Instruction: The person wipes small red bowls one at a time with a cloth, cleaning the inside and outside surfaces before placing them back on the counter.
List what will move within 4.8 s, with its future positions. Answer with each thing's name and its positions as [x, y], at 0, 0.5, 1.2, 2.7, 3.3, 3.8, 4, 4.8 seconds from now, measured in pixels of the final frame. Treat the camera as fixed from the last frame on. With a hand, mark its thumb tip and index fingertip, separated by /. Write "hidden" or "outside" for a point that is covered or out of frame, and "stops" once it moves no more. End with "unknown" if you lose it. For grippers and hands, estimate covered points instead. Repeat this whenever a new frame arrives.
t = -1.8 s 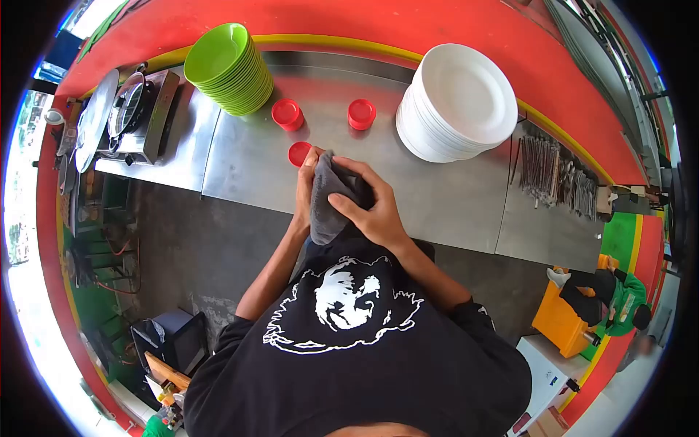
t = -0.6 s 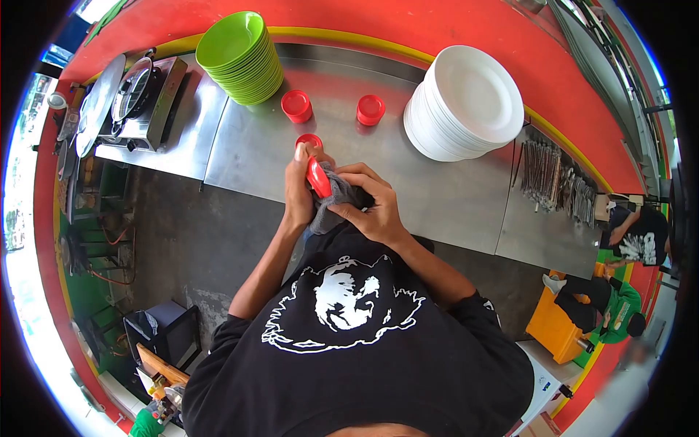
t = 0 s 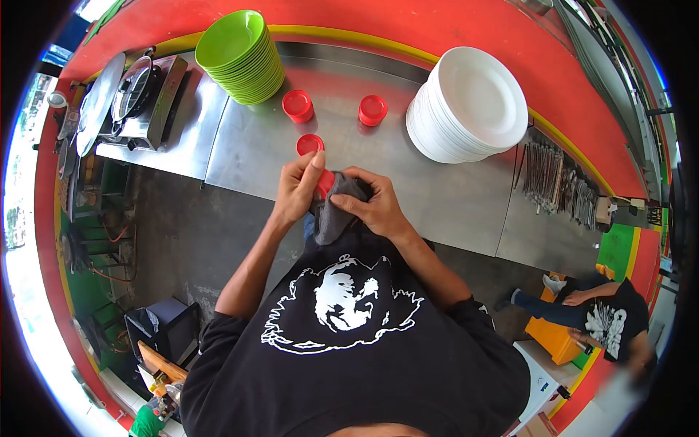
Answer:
gray and pink cloth: [337, 208] [344, 222] [351, 200] [371, 202] [320, 174] [305, 168] [296, 171] [312, 169]
small red bowl: [324, 182] [327, 199] [337, 175] [354, 187] [320, 169] [292, 155] [281, 164] [296, 152]
left hand: [312, 151]/[319, 179] [333, 171]/[326, 198] [321, 143]/[339, 161] [346, 168]/[359, 187] [305, 158]/[324, 165] [273, 154]/[288, 157] [262, 160]/[273, 160] [292, 167]/[292, 136]
right hand: [334, 199]/[332, 184] [338, 202]/[335, 193] [356, 176]/[347, 175] [374, 171]/[371, 174] [314, 178]/[319, 157] [310, 140]/[312, 147] [299, 137]/[298, 157] [309, 149]/[319, 151]

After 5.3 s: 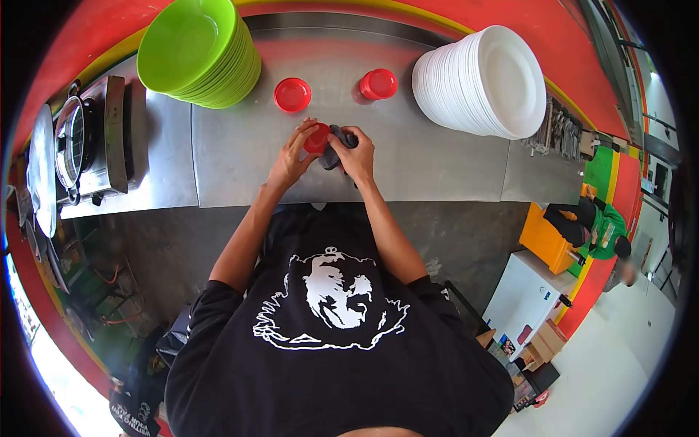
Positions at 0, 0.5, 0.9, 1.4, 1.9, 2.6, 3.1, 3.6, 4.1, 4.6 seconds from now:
gray and pink cloth: [335, 149] [341, 147] [391, 126] [394, 121] [420, 133] [362, 187] [343, 232] [336, 243] [341, 229] [347, 235]
small red bowl: [381, 83] [381, 83] [381, 83] [385, 83] [412, 102] [321, 172] [328, 182] [335, 194] [323, 211] [330, 203]
left hand: [321, 154]/[319, 126] [324, 153]/[321, 122] [374, 104]/[363, 77] [386, 83]/[376, 65] [412, 101]/[411, 84] [292, 150]/[330, 155] [335, 193]/[334, 194] [323, 205]/[332, 202] [321, 194]/[340, 197] [322, 182]/[343, 193]
right hand: [330, 136]/[341, 132] [333, 133]/[343, 130] [388, 115]/[409, 94] [385, 113]/[404, 78] [417, 114]/[416, 94] [366, 192]/[370, 168] [339, 214]/[333, 207] [333, 231]/[328, 221] [343, 223]/[338, 213] [343, 236]/[344, 217]

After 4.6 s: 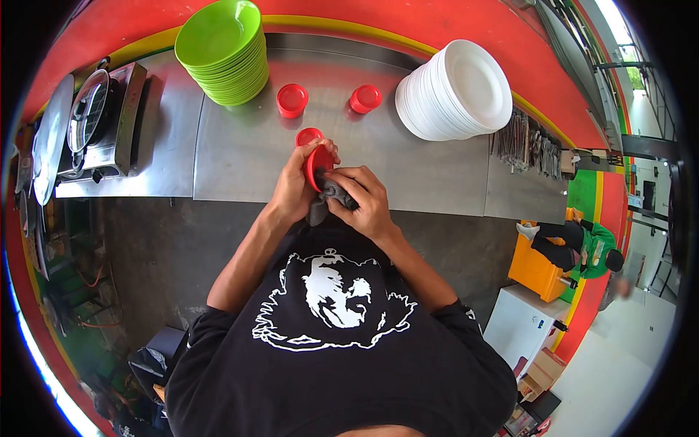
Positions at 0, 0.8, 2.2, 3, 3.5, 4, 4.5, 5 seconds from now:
small red bowl: [318, 167] [319, 170] [328, 163] [323, 169] [320, 172] [329, 171] [324, 165] [329, 159]
left hand: [313, 138]/[330, 150] [309, 141]/[309, 162] [313, 137]/[325, 166] [322, 158]/[315, 184] [318, 154]/[313, 183] [323, 151]/[319, 175] [317, 143]/[328, 162] [319, 155]/[339, 164]
right hand: [328, 198]/[329, 174] [328, 191]/[328, 174] [340, 174]/[335, 173] [326, 183]/[324, 187] [326, 181]/[322, 188] [327, 188]/[330, 190] [326, 188]/[333, 175] [312, 192]/[321, 169]

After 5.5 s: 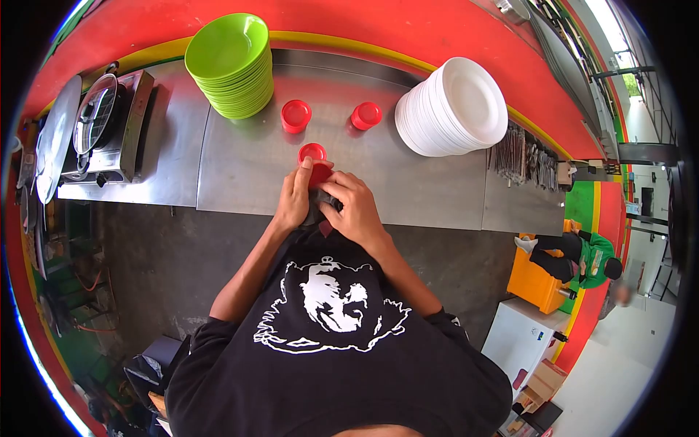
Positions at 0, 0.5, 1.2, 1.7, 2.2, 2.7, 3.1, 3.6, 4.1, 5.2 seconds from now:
gray and pink cloth: [324, 204] [334, 188] [353, 186] [337, 187] [328, 181] [326, 175] [327, 171] [360, 162] [373, 143] [374, 181]
small red bowl: [320, 174] [325, 165] [325, 189] [314, 175] [314, 160] [313, 156] stops
small red bowl: [368, 114] [368, 114] [368, 114] [368, 114] [368, 114] [368, 114] [368, 114] [368, 114] [369, 114] [371, 156]
left hand: [305, 158]/[329, 167] [312, 156]/[329, 166] [309, 159]/[330, 170] [298, 156]/[312, 161] [305, 152]/[309, 143] [303, 149]/[306, 138] [301, 145]/[304, 137] [336, 128]/[338, 119] [374, 110]/[371, 101] [373, 143]/[380, 135]
right hand: [322, 206]/[319, 187] [329, 185]/[337, 172] [343, 188]/[343, 170] [327, 183]/[332, 186] [324, 164]/[330, 169] [323, 158]/[330, 162] [323, 154]/[329, 158] [361, 144]/[365, 140] [367, 135]/[387, 112] [372, 157]/[369, 155]

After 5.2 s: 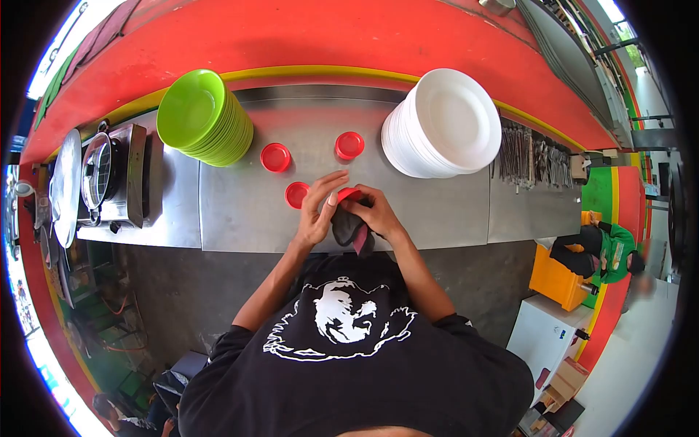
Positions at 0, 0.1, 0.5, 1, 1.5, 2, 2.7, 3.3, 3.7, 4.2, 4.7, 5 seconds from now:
gray and pink cloth: [349, 227] [344, 237] [320, 237] [302, 258] [301, 265] [306, 274] [311, 258] [319, 257] [333, 250] [337, 245] stops
small red bowl: [349, 196] [344, 203] [322, 212] [293, 225] [291, 236] [295, 231] [297, 242] [294, 229] [302, 220] [307, 211] [312, 229] [320, 237]
left hand: [338, 196]/[347, 182] [329, 200]/[349, 198] [298, 201]/[314, 209] [282, 224]/[296, 225] [276, 222]/[302, 231] [297, 241]/[305, 234] [290, 223]/[306, 230] [277, 211]/[307, 216] [314, 216]/[319, 212] [315, 209]/[327, 202] [307, 208]/[330, 206] [314, 208]/[333, 208]
right hand: [345, 203]/[343, 199] [335, 213]/[333, 207] [318, 233]/[321, 226] [295, 246]/[292, 240] [301, 271]/[295, 255] [298, 273]/[297, 256] [311, 267]/[304, 248] [313, 263]/[306, 247] [324, 258]/[317, 238] [327, 253]/[323, 234] [331, 254]/[323, 239] [334, 251]/[326, 236]

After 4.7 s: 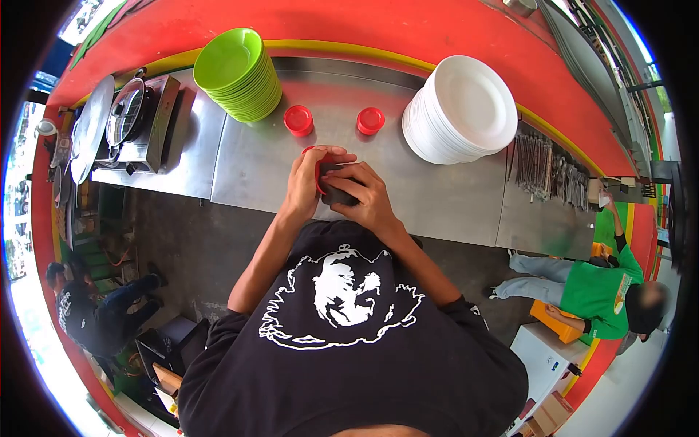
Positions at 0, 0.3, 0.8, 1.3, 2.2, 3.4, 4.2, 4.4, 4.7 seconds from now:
gray and pink cloth: [337, 189] [341, 188] [360, 198] [382, 219] [396, 214] [402, 212] [392, 218] [396, 207] [395, 220]
small red bowl: [320, 178] [327, 188] [341, 171] [355, 179] [379, 194] [384, 190] [373, 211] [378, 190] [375, 212]
left hand: [318, 148]/[340, 152] [325, 149]/[344, 154] [336, 138]/[362, 153] [383, 169]/[397, 169] [366, 169]/[383, 179] [367, 164]/[380, 191] [372, 173]/[369, 194] [364, 164]/[379, 181] [374, 179]/[372, 200]
right hand: [334, 202]/[328, 182] [337, 199]/[331, 178] [357, 204]/[350, 183] [382, 198]/[376, 186] [388, 212]/[393, 193] [408, 184]/[397, 188] [387, 194]/[381, 200] [398, 178]/[387, 184] [390, 190]/[384, 195]

